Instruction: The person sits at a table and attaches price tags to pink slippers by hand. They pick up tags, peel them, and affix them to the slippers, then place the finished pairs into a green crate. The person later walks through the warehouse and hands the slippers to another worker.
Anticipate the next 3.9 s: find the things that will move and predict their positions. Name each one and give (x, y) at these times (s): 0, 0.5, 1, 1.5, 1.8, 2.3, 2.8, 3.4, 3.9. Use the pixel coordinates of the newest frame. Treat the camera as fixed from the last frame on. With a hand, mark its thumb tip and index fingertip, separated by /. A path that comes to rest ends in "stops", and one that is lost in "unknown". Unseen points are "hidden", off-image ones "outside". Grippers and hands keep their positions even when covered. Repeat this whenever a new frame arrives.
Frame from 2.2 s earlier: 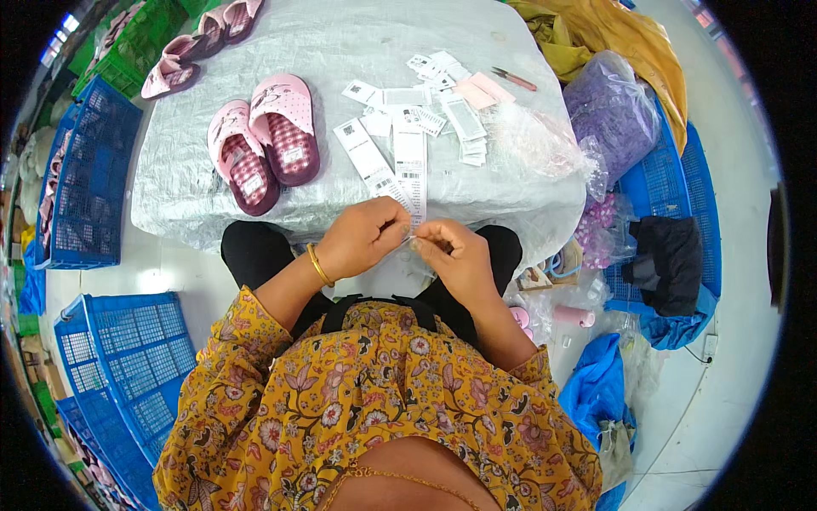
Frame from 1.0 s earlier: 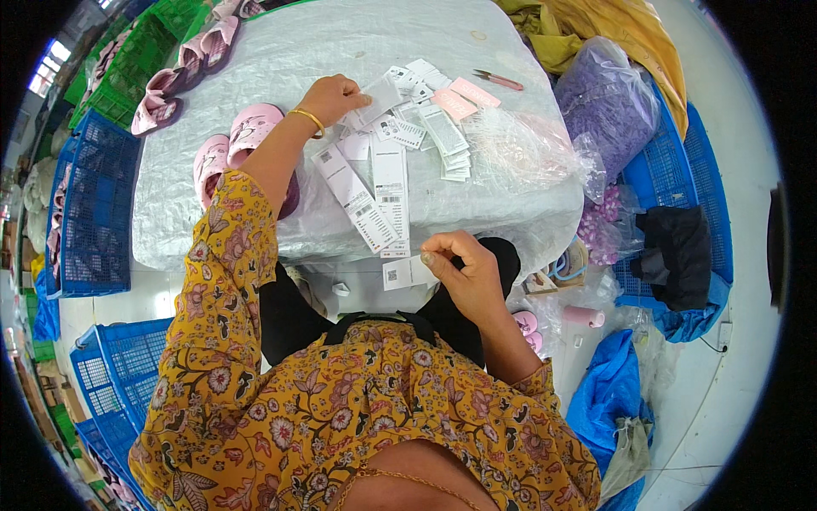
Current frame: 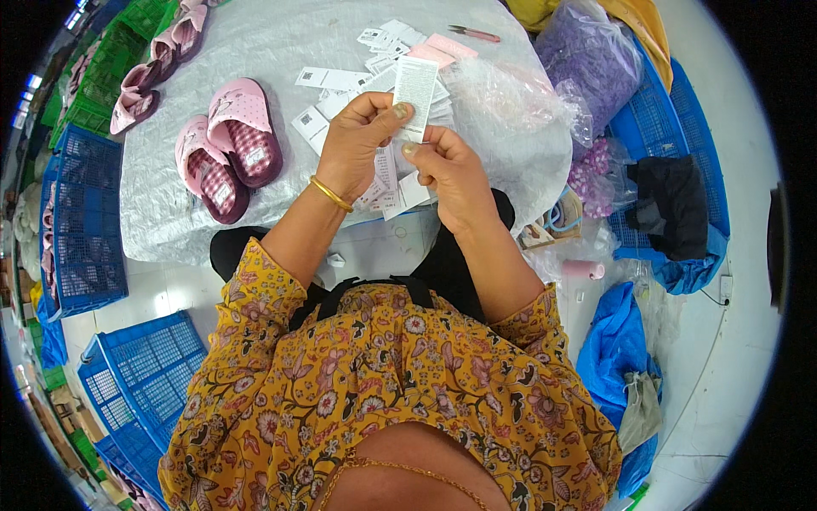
bunch of tags on a plastic string: (408, 194) (410, 195) (413, 195) (413, 198) (411, 201) (423, 207) (425, 251) (426, 213) (429, 206)
white tag with printed text: (414, 97) (417, 103) (410, 106) (398, 133) (392, 140) (412, 199) (396, 232) hidden hidden
left hand: (403, 108)/(400, 108) (410, 116)/(406, 114) (406, 124)/(401, 124) (402, 146)/(401, 140) (400, 153)/(400, 143) (396, 189)/(411, 176) (416, 204)/(414, 201) (341, 119)/(329, 107) (327, 92)/(325, 90)
right hand: (407, 153)/(409, 140) (417, 152)/(418, 141) (426, 153)/(423, 139) (433, 158)/(430, 142) (434, 160)/(430, 144) (439, 179)/(438, 169) (437, 210)/(438, 199) (425, 182)/(427, 175) (422, 174)/(424, 165)

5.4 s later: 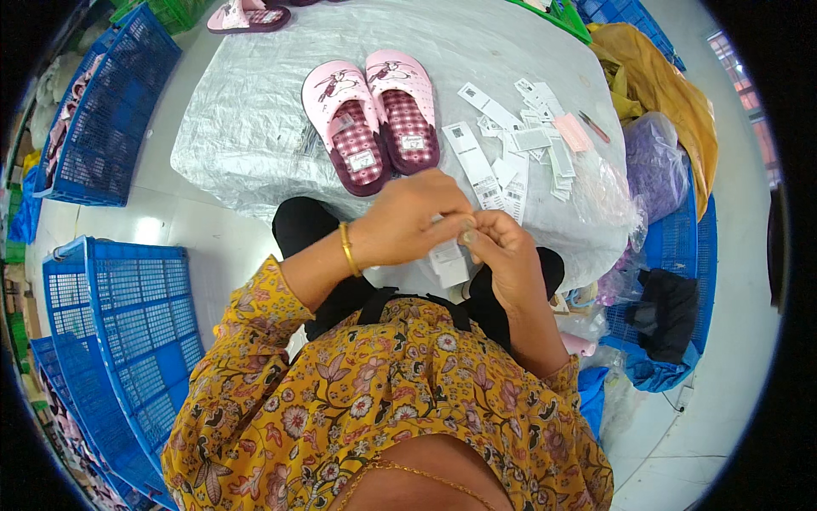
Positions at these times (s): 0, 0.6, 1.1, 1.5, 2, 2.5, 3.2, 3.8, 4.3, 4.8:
bunch of tags on a plastic string: (448, 262) (397, 223) (403, 219) (407, 214) (407, 164) (395, 180) (388, 193) (382, 188) (379, 178) (427, 145)
left hand: (461, 225)/(461, 219) (382, 105)/(383, 104) (378, 110)/(389, 105) (380, 105)/(379, 105) (370, 91)/(375, 84) (350, 124)/(356, 113) (357, 129)/(369, 114) (356, 114)/(364, 106) (350, 94)/(350, 91) (375, 83)/(376, 85)
right hand: (466, 233)/(466, 226) (397, 130)/(407, 115) (392, 132)/(404, 117) (389, 124)/(404, 114) (395, 104)/(392, 97) (379, 127)/(381, 113) (385, 129)/(383, 115) (386, 125)/(393, 111) (402, 155)/(407, 134) (436, 133)/(434, 118)

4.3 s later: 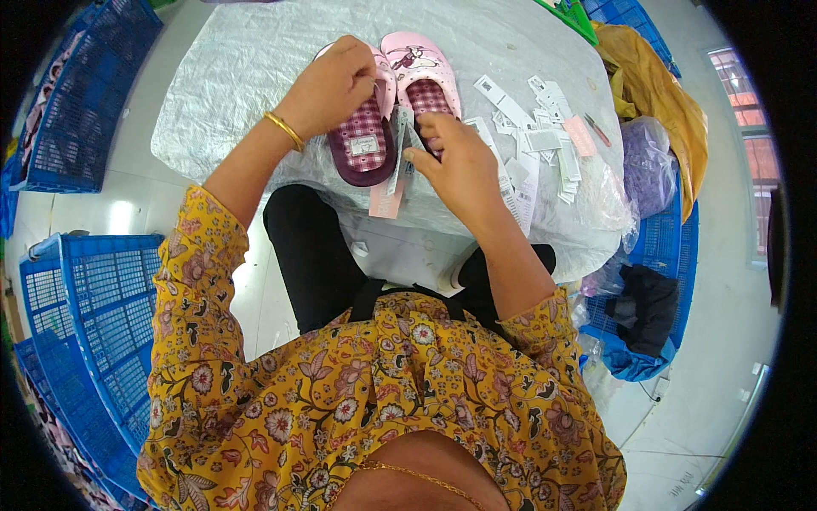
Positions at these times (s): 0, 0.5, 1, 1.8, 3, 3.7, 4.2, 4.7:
bunch of tags on a plastic string: (393, 172) (446, 140) (464, 107) (451, 125) (441, 141) (435, 144) stops
left hand: (367, 77)/(367, 74) (399, 69)/(399, 70) (403, 77)/(401, 82) (395, 108)/(404, 108) (434, 120)/(439, 113) (434, 114)/(436, 108) (432, 114)/(436, 106) (430, 122)/(435, 110)
right hand: (419, 149)/(425, 126) (454, 127)/(452, 111) (484, 96)/(489, 81) (478, 114)/(481, 105) (444, 126)/(448, 116) stops

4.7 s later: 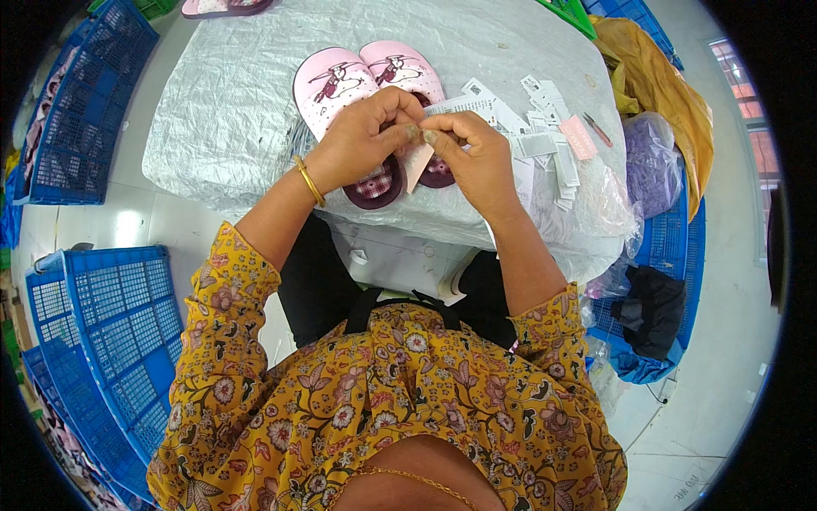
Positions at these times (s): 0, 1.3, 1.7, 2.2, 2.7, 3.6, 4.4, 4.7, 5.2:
pair of pink slippers with plaid insoles: (374, 118) (372, 109) (468, 17) hidden hidden hidden hidden hidden hidden
second pair of pink slippers with plaid insoles: (227, 6) (227, 6) (227, 6) (227, 6) outside (375, 135) (381, 129) stops
bunch of tags on a plastic string: (419, 158) (481, 119) hidden hidden hidden hidden hidden hidden hidden
pink paper tag: (577, 138) (577, 138) (577, 138) (577, 138) (577, 138) hidden (586, 117) (575, 141) (562, 170)
left hand: (414, 134)/(418, 121) (289, 106)/(286, 98) (286, 112)/(281, 102) (269, 35)/(268, 18) outside (347, 126)/(376, 110) (373, 157)/(392, 123) (482, 172)/(486, 134) (559, 146)/(550, 147)
right hand: (430, 138)/(428, 125) (382, 100)/(389, 82) (507, 5)/outside (450, 42)/(449, 34) (439, 86)/(434, 62) (545, 103)/(546, 96) (577, 125)/(580, 121) (567, 156)/(564, 153) (576, 227)/(582, 221)

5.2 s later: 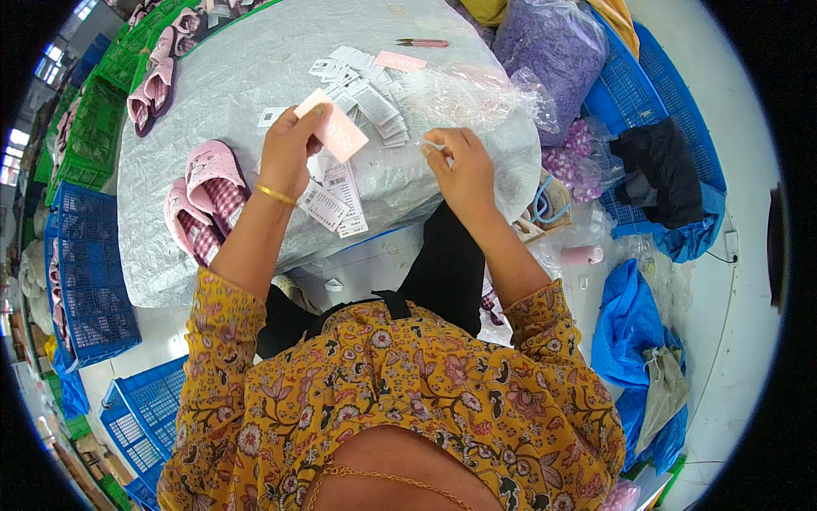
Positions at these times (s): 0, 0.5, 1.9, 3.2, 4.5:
pink paper tag: (332, 125) (377, 76) (446, 143) (391, 264) hidden
thin clear plastic tag string: hidden (416, 106) (448, 164) (385, 228) (334, 220)
long white barcode tag: (345, 198) (345, 198) (345, 198) (345, 198) (303, 226)
left hand: (327, 105)/(329, 111) (364, 59)/(369, 64) (429, 154)/(434, 147) (360, 236)/(344, 210) (315, 267)/(315, 260)
right hand: (425, 152)/(428, 141) (414, 121)/(413, 118) (445, 155)/(455, 137) (394, 231)/(394, 224) (336, 217)/(338, 214)

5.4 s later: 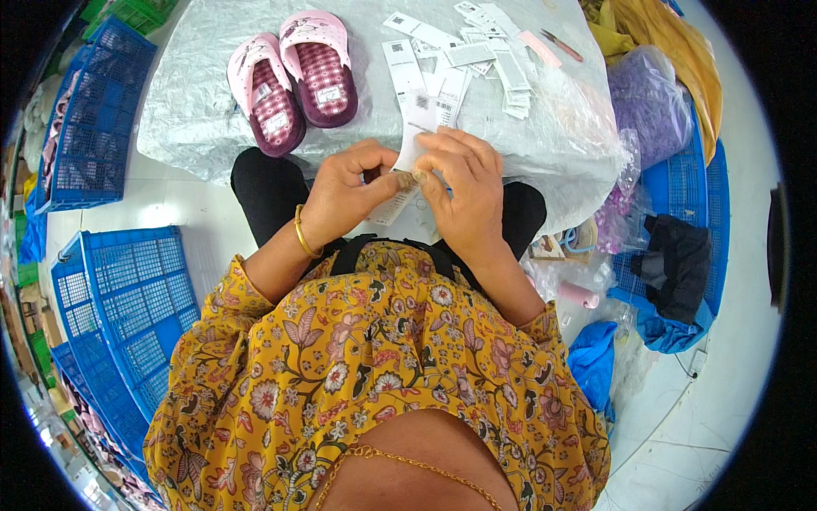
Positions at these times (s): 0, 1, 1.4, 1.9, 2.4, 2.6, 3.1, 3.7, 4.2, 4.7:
thin clear plastic tag string: (417, 174) (435, 171) (430, 177) (424, 179) (431, 181) (438, 181) (460, 177) (517, 155) (497, 155) (483, 158)
long white barcode tag: (402, 172) (407, 184) (421, 169) (432, 203) (422, 201) (423, 205) (444, 171) (488, 157) (469, 174) (454, 200)
white tag with printed text: (468, 54) (468, 54) (468, 54) (468, 54) (468, 54) (468, 54) (470, 52) (486, 91) (478, 126) (478, 142)
left hand: (403, 181)/(399, 176) (412, 167)/(409, 162) (415, 170)/(411, 163) (413, 180)/(413, 179) (421, 177)/(416, 175) (434, 174)/(428, 172) (459, 63)/(455, 45) (464, 96)/(488, 70) (464, 123)/(461, 112) (467, 144)/(462, 138)
right hand: (424, 172)/(429, 160) (439, 177)/(445, 162) (433, 180)/(438, 164) (430, 187)/(434, 177) (439, 194)/(445, 180) (442, 185)/(446, 175) (461, 187)/(465, 179) (515, 159)/(515, 155) (499, 151)/(502, 146) (486, 162)/(501, 140)

